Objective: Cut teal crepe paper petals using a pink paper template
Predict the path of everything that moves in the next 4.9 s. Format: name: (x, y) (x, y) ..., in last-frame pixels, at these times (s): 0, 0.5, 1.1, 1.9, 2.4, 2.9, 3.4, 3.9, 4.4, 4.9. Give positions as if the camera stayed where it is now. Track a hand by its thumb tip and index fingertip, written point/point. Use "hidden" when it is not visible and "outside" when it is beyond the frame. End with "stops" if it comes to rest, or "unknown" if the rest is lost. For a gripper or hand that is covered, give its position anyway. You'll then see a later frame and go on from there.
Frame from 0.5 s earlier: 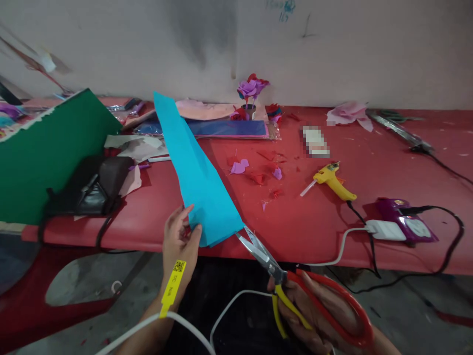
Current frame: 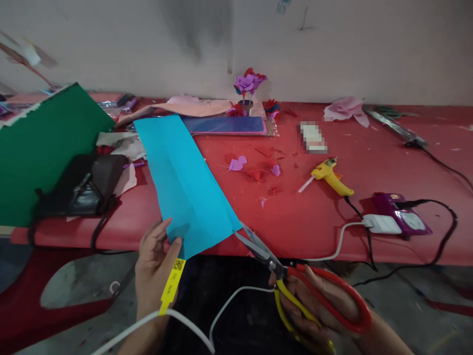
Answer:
scissors with red and yellow handles: (282, 271) (278, 272) (275, 269) (275, 274) (273, 284) (276, 280) (267, 273) (269, 273) (269, 268) (271, 269)
left hand: (180, 237)/(168, 221) (175, 237)/(161, 219) (193, 253)/(195, 235) (221, 253)/(231, 236) (222, 256)/(232, 239) (222, 256)/(233, 239) (216, 255)/(228, 243) (216, 251)/(226, 241) (218, 249)/(226, 244) (235, 242)/(230, 244)
right hand: (299, 261)/(271, 282) (296, 264)/(281, 302) (290, 254)/(265, 278) (289, 264)/(270, 287) (288, 271)/(269, 296) (287, 268)/(283, 317) (281, 256)/(258, 284) (282, 258)/(265, 284) (286, 251)/(264, 283) (283, 252)/(262, 281)

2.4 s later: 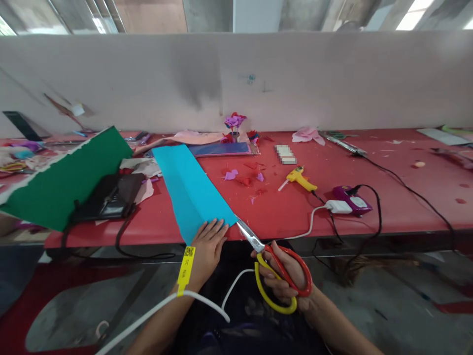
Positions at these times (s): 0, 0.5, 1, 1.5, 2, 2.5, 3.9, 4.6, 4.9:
scissors with red and yellow handles: (263, 250) (265, 247) (258, 243) (259, 242) (259, 241) (261, 239) (251, 236) (253, 236) (251, 232)
left hand: (224, 238)/(231, 226) (224, 238)/(231, 226) (219, 238)/(228, 229) (219, 235)/(226, 229) (221, 233)/(226, 229) (233, 226)/(229, 229) (225, 227)/(229, 221) stops
right hand: (273, 241)/(260, 257) (272, 239)/(271, 268) (267, 232)/(251, 251) (268, 233)/(256, 249) (271, 229)/(257, 252) (268, 229)/(255, 249) (260, 227)/(248, 251) (260, 227)/(245, 247) (256, 222)/(243, 242)

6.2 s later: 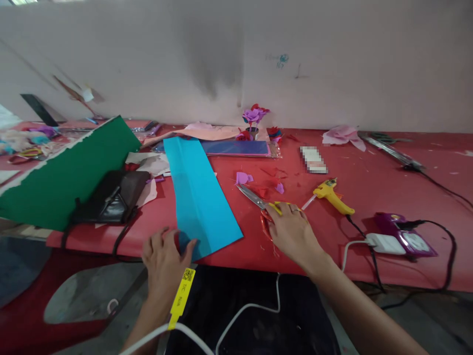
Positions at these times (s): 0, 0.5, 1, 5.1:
left hand: (190, 238)/(180, 230) (213, 197)/(206, 190) outside (188, 168)/(174, 160)
right hand: (275, 221)/(267, 206) (241, 282)/(232, 255) (262, 308)/(263, 315) (275, 225)/(269, 212)

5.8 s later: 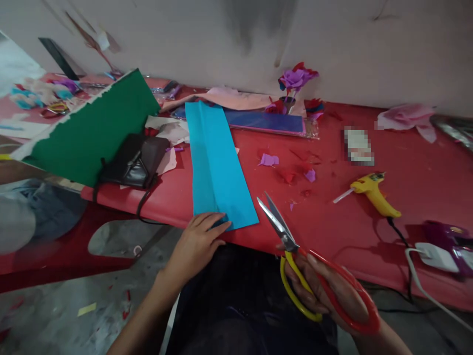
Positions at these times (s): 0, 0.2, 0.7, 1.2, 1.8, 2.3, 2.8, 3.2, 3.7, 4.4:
scissors with red and yellow handles: (294, 248) (302, 260) (304, 260) (292, 254) (277, 245) (278, 247) (276, 247) (276, 250) (275, 245) (268, 243)
left hand: (220, 238)/(230, 224) (215, 229)/(226, 224) (217, 209)/(221, 205) (214, 222)/(220, 217) (228, 231)/(232, 214) (247, 234)/(251, 211) (247, 228)/(253, 212) (246, 230)/(254, 214) (244, 231)/(254, 220) (244, 229)/(253, 221)
right hand: (302, 251)/(285, 262) (311, 262)/(297, 274) (327, 255)/(293, 262) (312, 244)/(283, 260) (291, 240)/(276, 258) (289, 243)/(276, 265) (288, 246)/(276, 268) (290, 246)/(272, 269) (287, 242)/(275, 277) (283, 238)/(267, 271)

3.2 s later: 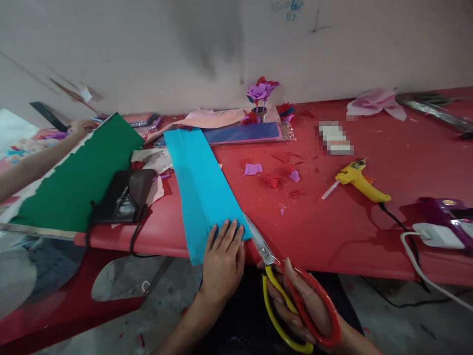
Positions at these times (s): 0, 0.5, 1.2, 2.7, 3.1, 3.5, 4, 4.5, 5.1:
teal crepe paper sheet: (205, 191) (203, 192) (202, 191) (212, 203) (208, 203) (216, 151) (216, 159) stops
scissors with red and yellow handles: (271, 261) (269, 257) (262, 256) hidden (272, 247) (262, 214) (260, 203) (260, 205) (267, 211)
left hand: (239, 245)/(245, 227) (238, 247)/(246, 233) (237, 245)/(245, 234) (194, 156)/(190, 157) (180, 149)/(165, 139) (207, 115)/(195, 100) (247, 207)/(243, 184) (239, 200)/(240, 202) (232, 196)/(235, 200)
right hand: (284, 255)/(271, 284) (279, 251)/(274, 293) (275, 248)/(266, 287) unknown

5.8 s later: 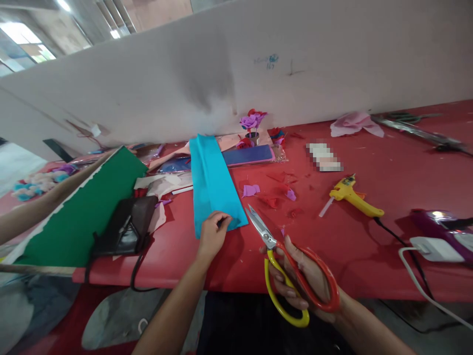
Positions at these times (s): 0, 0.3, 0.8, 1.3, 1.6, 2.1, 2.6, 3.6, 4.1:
scissors with red and yellow handles: (273, 245) (278, 246) (281, 249) (271, 243) (260, 237) (250, 223) (250, 224) (253, 227) (254, 228)
left hand: (230, 217)/(233, 221) (220, 233)/(216, 213) (211, 229)/(214, 230) (209, 209)/(211, 195) (216, 210)/(218, 211) (215, 221)/(216, 224) (227, 224)/(235, 208) (221, 232)/(235, 212) (221, 233)/(235, 213)
right hand: (286, 235)/(268, 255) (289, 240)/(279, 264) (293, 240)/(284, 264) (286, 232)/(272, 258) (270, 225)/(255, 245) (261, 211)/(250, 232) (259, 215)/(248, 233) (262, 217)/(250, 239) (260, 218)/(255, 247)

